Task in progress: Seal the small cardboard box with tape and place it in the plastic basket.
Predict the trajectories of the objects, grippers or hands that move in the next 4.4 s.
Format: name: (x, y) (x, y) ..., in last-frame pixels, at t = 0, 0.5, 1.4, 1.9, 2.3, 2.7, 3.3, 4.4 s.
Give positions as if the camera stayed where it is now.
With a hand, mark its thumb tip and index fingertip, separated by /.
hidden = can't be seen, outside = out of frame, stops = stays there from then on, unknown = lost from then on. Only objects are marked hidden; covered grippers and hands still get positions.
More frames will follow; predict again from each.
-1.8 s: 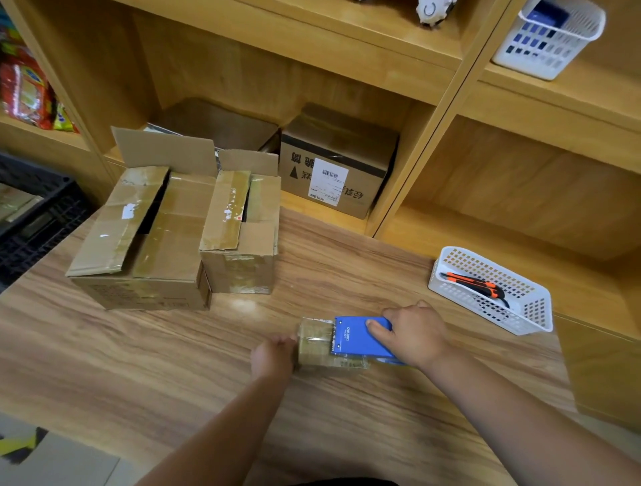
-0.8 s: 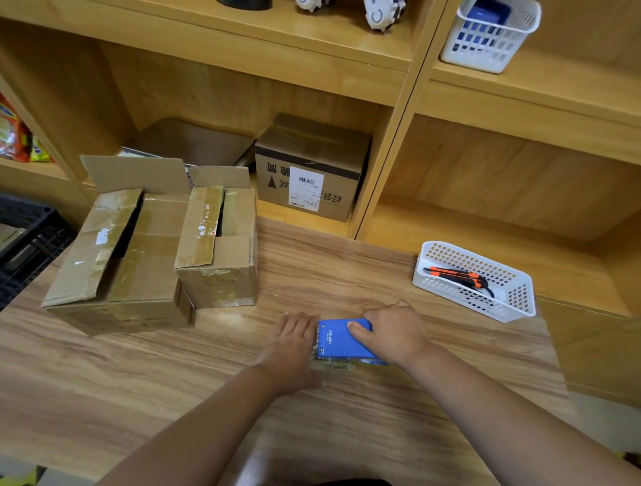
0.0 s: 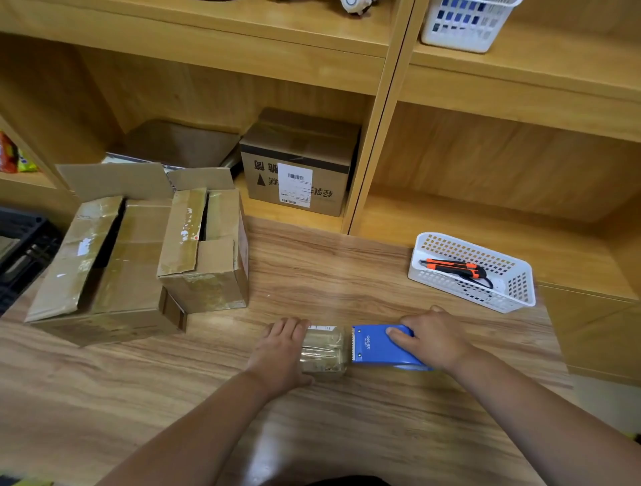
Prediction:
small taped cardboard box: (314, 352) (322, 351) (319, 361) (313, 362) (317, 363) (318, 361) (335, 365) (312, 367)
blue tape dispenser: (392, 346) (382, 350) (363, 347) (365, 351) (405, 359) (390, 366) (386, 352) (408, 369)
left hand: (319, 373)/(308, 310) (332, 373)/(318, 309) (328, 395)/(318, 318) (313, 389)/(308, 321) (310, 393)/(309, 323) (309, 387)/(310, 319) (335, 395)/(328, 325) (293, 396)/(295, 329)
right hand: (387, 325)/(412, 342) (379, 327)/(398, 341) (354, 318)/(380, 336) (358, 323)/(385, 339) (397, 332)/(428, 351) (381, 342)/(410, 362) (383, 328)/(406, 353) (402, 342)/(437, 362)

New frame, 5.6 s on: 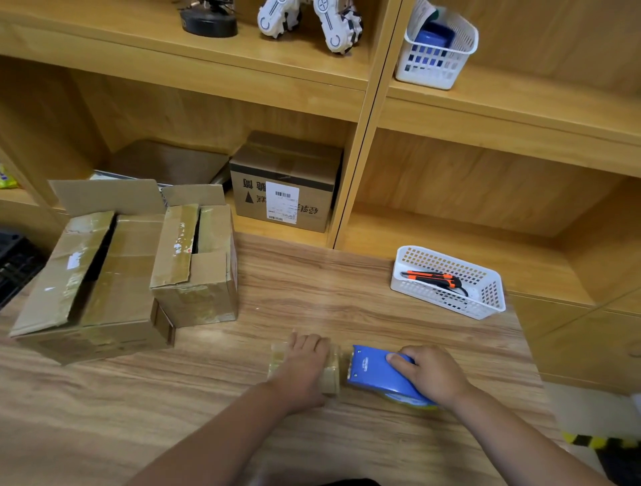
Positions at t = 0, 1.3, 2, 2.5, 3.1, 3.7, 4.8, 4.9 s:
small taped cardboard box: (306, 369) (291, 367) (301, 368) (295, 368) (296, 371) (296, 372) (304, 366) (302, 367)
blue tape dispenser: (391, 375) (383, 365) (387, 372) (390, 368) (368, 368) (384, 372) (415, 375) (415, 375)
left hand: (329, 391)/(330, 333) (287, 395)/(291, 329) (337, 354)/(336, 321) (332, 345)/(332, 350) (333, 344)/(332, 343) (329, 345)/(328, 348) (329, 345)/(330, 347) (325, 343)/(334, 321)
right hand: (387, 353)/(412, 375) (376, 342)/(401, 358) (382, 353)/(412, 370) (382, 345)/(413, 358) (358, 340)/(384, 347) (371, 341)/(386, 334) (333, 351)/(334, 362) (336, 357)/(332, 361)

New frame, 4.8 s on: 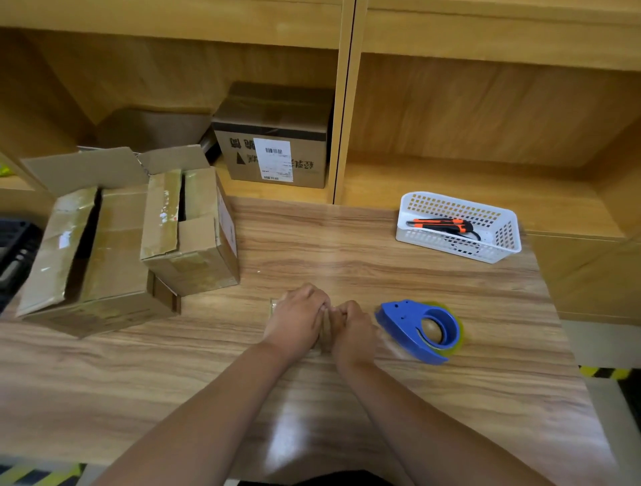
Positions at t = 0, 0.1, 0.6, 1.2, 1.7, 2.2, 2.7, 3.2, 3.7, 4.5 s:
left hand: (325, 302)/(329, 303) (321, 301)/(331, 278) (307, 304)/(316, 265) (308, 335)/(257, 325) (298, 330)/(284, 294) (289, 300)/(292, 301) (283, 294)/(294, 305) (283, 294)/(291, 302) (282, 297)/(291, 305) (289, 298)/(295, 298)
right hand: (331, 308)/(334, 318) (335, 314)/(332, 317) (328, 329)/(332, 312) (313, 320)/(319, 316) (300, 339)/(295, 281) (288, 303)/(303, 302) (291, 295)/(304, 300) (300, 295)/(301, 298) (277, 337)/(292, 288) (291, 315)/(295, 302)

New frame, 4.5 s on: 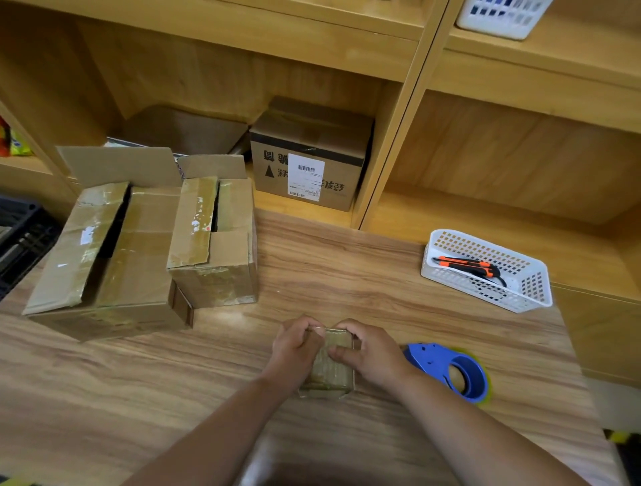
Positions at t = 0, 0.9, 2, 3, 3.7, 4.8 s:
small taped cardboard box: (329, 364) (326, 363) (330, 349) (331, 356) (334, 357) (337, 355)
left hand: (323, 331)/(327, 330) (313, 329)/(323, 333) (323, 368)/(318, 344) (319, 367)/(317, 344) (317, 370)/(318, 346) (321, 363)/(312, 344)
right hand: (323, 349)/(327, 334) (332, 330)/(331, 338) (317, 363)/(353, 305) (332, 318)/(348, 324) (347, 329)/(345, 327) (345, 336)/(353, 324)

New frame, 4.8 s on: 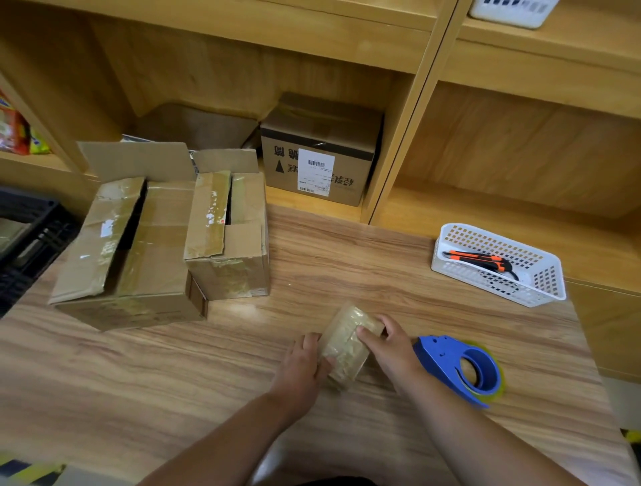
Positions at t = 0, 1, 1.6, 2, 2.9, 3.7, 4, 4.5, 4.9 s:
small taped cardboard box: (348, 344) (322, 337) (317, 339) (317, 342) (317, 339) (325, 325) (328, 333) stops
left hand: (332, 350)/(323, 333) (323, 358)/(313, 289) (319, 320)/(318, 305) (308, 302)/(319, 307) (317, 305)/(319, 303) (303, 301)/(305, 293) (297, 332)/(306, 323) (313, 335)/(312, 331) (311, 328)/(314, 328)
right hand: (355, 325)/(363, 313) (320, 358)/(338, 291) (319, 331)/(322, 308) (321, 307)/(321, 309) (325, 311)/(325, 307) (327, 316)/(325, 314) (322, 341)/(322, 331) (328, 322)/(349, 300) (326, 315)/(345, 298)

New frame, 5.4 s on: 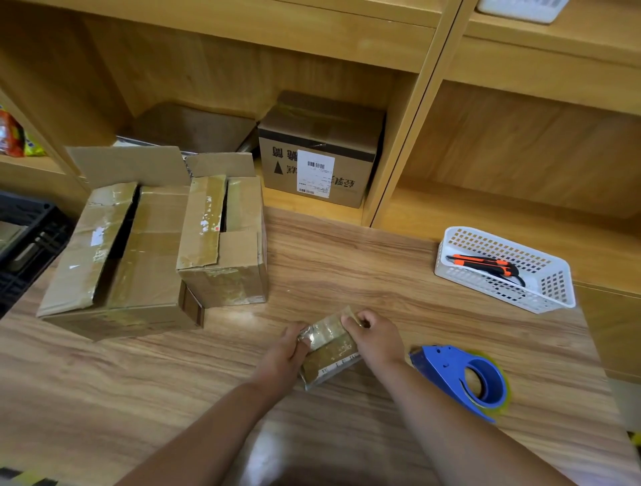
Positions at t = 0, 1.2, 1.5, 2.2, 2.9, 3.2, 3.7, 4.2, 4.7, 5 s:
small taped cardboard box: (330, 348) (325, 339) (328, 343) (318, 341) (322, 335) (324, 337) (322, 339) (325, 339) (319, 343) (323, 345)
left hand: (308, 336)/(315, 333) (295, 322)/(295, 324) (297, 322)/(299, 325) (280, 330)/(286, 332) (300, 325)/(311, 314) (301, 324)/(312, 313) (302, 322)/(313, 315) (302, 320)/(315, 314) (297, 310)/(299, 303) (310, 329)/(302, 310)
right hand: (344, 314)/(350, 331) (334, 323)/(343, 323) (360, 317)/(361, 346) (338, 325)/(338, 330) (303, 342)/(335, 299) (315, 327)/(330, 310) (325, 304)/(330, 306) (331, 302)/(336, 310) (337, 325)/(336, 316) (340, 327)/(337, 318)

